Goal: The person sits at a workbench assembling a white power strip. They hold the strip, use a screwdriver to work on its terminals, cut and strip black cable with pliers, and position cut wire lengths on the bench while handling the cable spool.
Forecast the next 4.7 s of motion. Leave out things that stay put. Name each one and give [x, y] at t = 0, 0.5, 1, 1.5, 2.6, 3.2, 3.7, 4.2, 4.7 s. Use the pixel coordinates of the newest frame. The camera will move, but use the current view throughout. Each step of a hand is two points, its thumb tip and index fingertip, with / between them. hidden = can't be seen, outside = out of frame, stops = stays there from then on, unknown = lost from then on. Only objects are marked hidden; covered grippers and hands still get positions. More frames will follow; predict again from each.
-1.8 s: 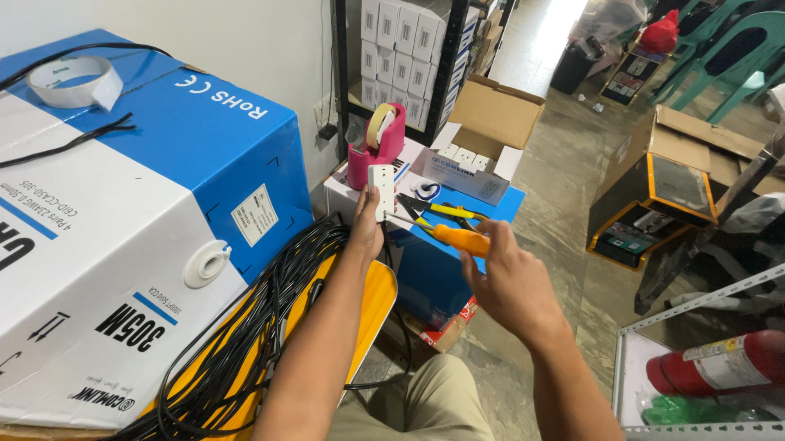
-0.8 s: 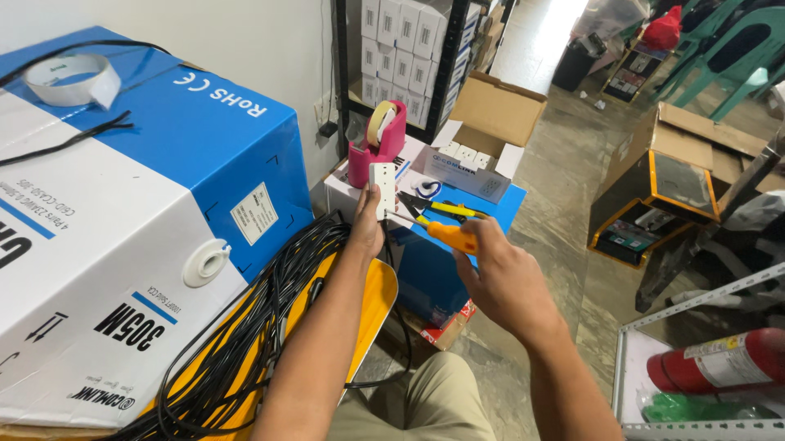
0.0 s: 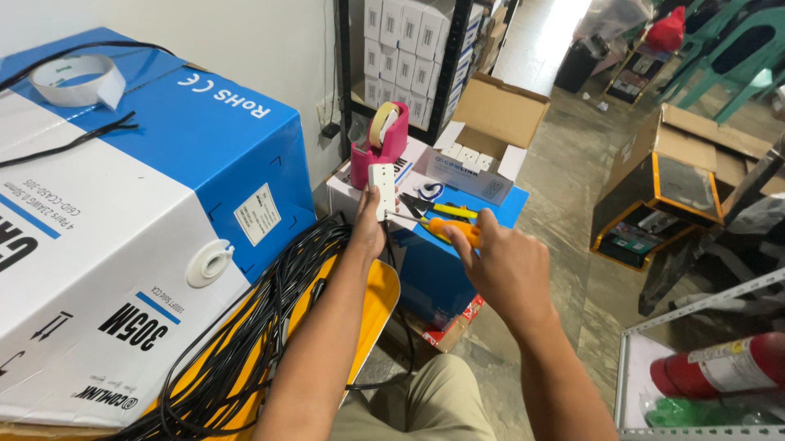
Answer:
white power strip: [383, 190] [382, 190] [384, 190] [392, 187] [395, 202] [398, 203] [399, 206] [402, 208] [386, 196]
orange-handled screwdriver: [444, 229] [438, 230] [446, 233] [505, 199] [477, 228] [458, 218] [458, 214] [459, 210] [461, 235]
black power cord: [390, 251] [389, 251] [388, 252] [403, 261] [396, 259] [394, 257] [395, 259] [398, 258] [401, 257]
left hand: [374, 186]/[383, 178] [374, 186]/[385, 179] [378, 186]/[385, 178] [397, 201]/[402, 189] [401, 194]/[395, 181] [403, 195]/[396, 181] [406, 196]/[399, 183] [410, 200]/[404, 188] [384, 185]/[386, 176]
right hand: [453, 235]/[485, 232] [438, 238]/[469, 225] [455, 236]/[484, 232] [533, 196]/[534, 205] [499, 238]/[514, 230] [474, 243]/[472, 230] [466, 226]/[486, 214] [461, 216]/[501, 213] [467, 245]/[482, 229]

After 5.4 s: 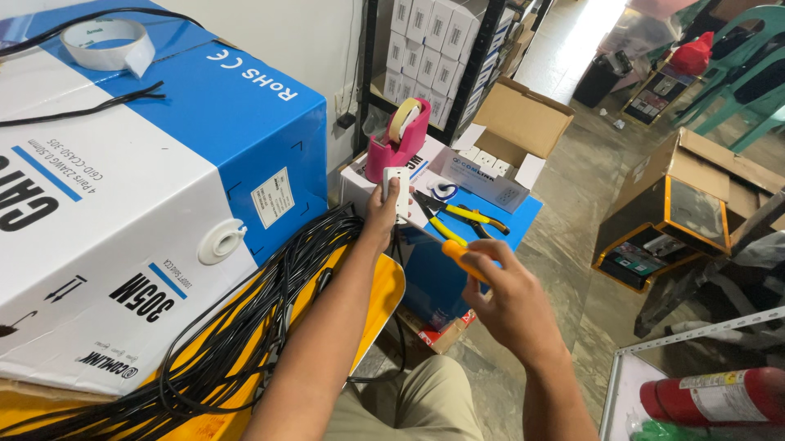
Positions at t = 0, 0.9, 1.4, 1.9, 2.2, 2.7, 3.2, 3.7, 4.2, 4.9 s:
white power strip: [397, 192] [392, 192] [394, 194] [394, 195] [392, 194] [393, 194] [395, 192] [400, 192] [431, 180] [389, 183]
orange-handled screwdriver: [453, 250] [439, 253] [444, 247] [449, 240] [457, 242] [509, 191] [483, 205] stops
black power cord: [399, 251] [398, 251] [400, 253] [400, 253] [401, 252] [402, 257] [393, 251] [409, 281] [416, 251] [429, 215]
left hand: [396, 178]/[405, 181] [388, 176]/[398, 179] [384, 177]/[399, 178] [377, 177]/[399, 178] [374, 177]/[397, 179] [377, 179]/[399, 177] [380, 180]/[404, 182] [393, 189]/[401, 182] [425, 214]/[416, 189] [411, 205]/[406, 188]
right hand: [469, 282]/[465, 258] [451, 287]/[444, 269] [438, 256]/[470, 244] [452, 249]/[468, 241] [459, 257]/[487, 237] [536, 199]/[536, 199] [492, 213]/[505, 205] [407, 225]/[413, 209] [431, 210]/[424, 214] [454, 215]/[454, 210]

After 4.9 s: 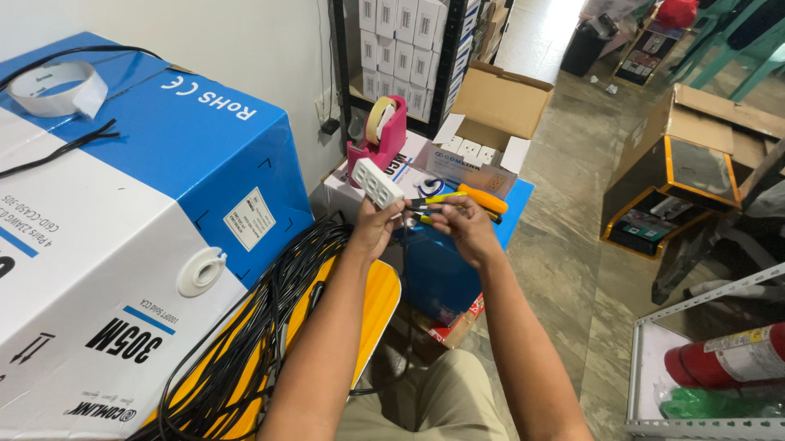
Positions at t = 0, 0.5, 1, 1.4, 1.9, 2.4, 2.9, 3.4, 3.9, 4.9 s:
white power strip: [378, 184] [394, 224] [411, 272] [405, 273] [406, 269] hidden hidden hidden hidden hidden
yellow-handled wire stripper: [429, 203] [429, 203] [429, 203] [429, 203] [429, 203] [413, 210] [410, 219] [436, 195] [425, 211] [408, 212]
black power cord: [423, 211] [433, 249] [416, 241] [411, 237] [410, 230] [390, 255] [385, 253] [389, 256] [392, 258] [395, 258]
left hand: [402, 203]/[396, 186] [384, 191]/[390, 191] [435, 219]/[437, 231] [420, 216]/[426, 216] [410, 207]/[410, 208] [375, 189]/[384, 188] [366, 184]/[371, 185] [376, 183]/[380, 186] [392, 183]/[396, 188] [401, 180]/[405, 187]
right hand: [449, 207]/[448, 202] [456, 203]/[457, 198] [438, 212]/[439, 209] [432, 216]/[434, 211] [427, 214]/[433, 215] [411, 220]/[422, 192] [407, 231]/[424, 197] [460, 178]/[433, 187] [445, 196]/[417, 202] [425, 210]/[410, 209]

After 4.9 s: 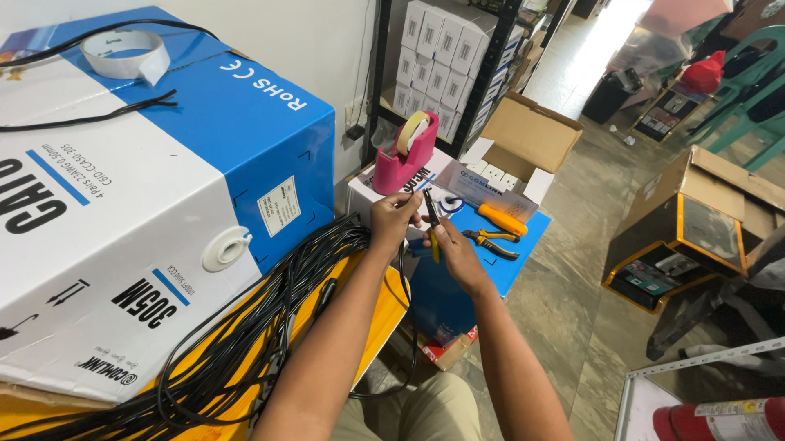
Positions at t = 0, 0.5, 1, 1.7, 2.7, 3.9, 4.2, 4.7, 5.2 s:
yellow-handled wire stripper: [433, 224] [432, 224] [434, 224] [435, 224] [445, 228] [474, 223] [472, 223] [474, 223] [448, 226]
black power cord: [402, 269] [402, 269] [401, 269] [400, 270] [407, 259] [431, 283] [423, 283] [417, 281] [404, 265]
left hand: [420, 194]/[422, 201] [419, 194]/[420, 201] [418, 196]/[420, 200] [419, 196]/[422, 197] [413, 194]/[425, 190] [441, 231]/[444, 236] [439, 234]/[444, 235] [438, 228]/[438, 225] [420, 196]/[420, 192]
right hand: [439, 227]/[423, 224] [434, 227]/[423, 222] [436, 227]/[427, 237] [438, 226]/[427, 233] [449, 236]/[430, 224] [455, 225]/[460, 211] [456, 223]/[458, 209] [454, 227]/[459, 210] [443, 233]/[432, 220]

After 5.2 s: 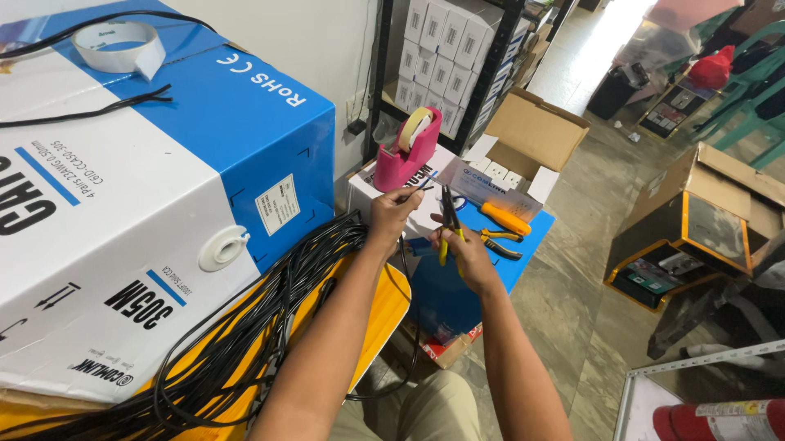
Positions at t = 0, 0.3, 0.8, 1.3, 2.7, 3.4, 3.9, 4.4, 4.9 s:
yellow-handled wire stripper: [450, 224] [442, 226] [441, 226] [440, 226] [437, 225] [440, 224] [436, 220] [446, 229] [431, 215]
left hand: [422, 194]/[422, 189] [425, 194]/[426, 190] [425, 196]/[426, 191] [424, 196]/[424, 190] [424, 197]/[424, 194] [426, 197]/[427, 195] [419, 190]/[421, 190] [404, 185]/[408, 192] [419, 190]/[424, 194]
right hand: [445, 231]/[433, 218] [437, 236]/[428, 222] [435, 236]/[428, 219] [434, 238]/[428, 218] [429, 241]/[428, 215] [432, 231]/[427, 225] [433, 226]/[429, 216] [449, 215]/[440, 223] [423, 222]/[444, 199]

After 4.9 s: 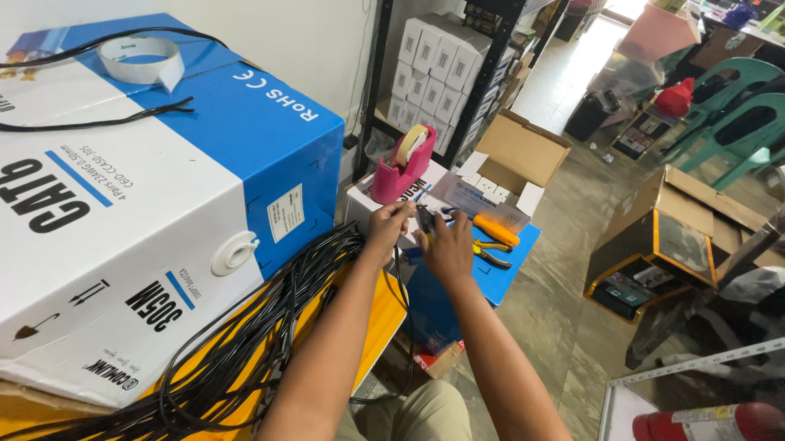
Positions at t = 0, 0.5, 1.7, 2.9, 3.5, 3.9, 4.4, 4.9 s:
white power strip: hidden hidden hidden [458, 112] [386, 25] outside [205, 7] outside
yellow-handled wire stripper: [427, 225] [442, 238] stops
black power cord: [399, 272] [401, 273] [396, 228] [415, 238] [460, 186] [426, 279] [475, 82] outside
left hand: [411, 203]/[416, 206] [423, 214]/[426, 216] [420, 167]/[415, 161] [450, 150]/[451, 151] [431, 53]/[437, 77] outside/[348, 8] outside/[293, 18] outside
right hand: [416, 233]/[436, 211] [431, 218]/[431, 214] [446, 208]/[440, 179] [479, 147]/[549, 111] [479, 208]/[471, 226] [525, 192]/[500, 218] [610, 102]/[589, 88] [421, 22]/[415, 17]

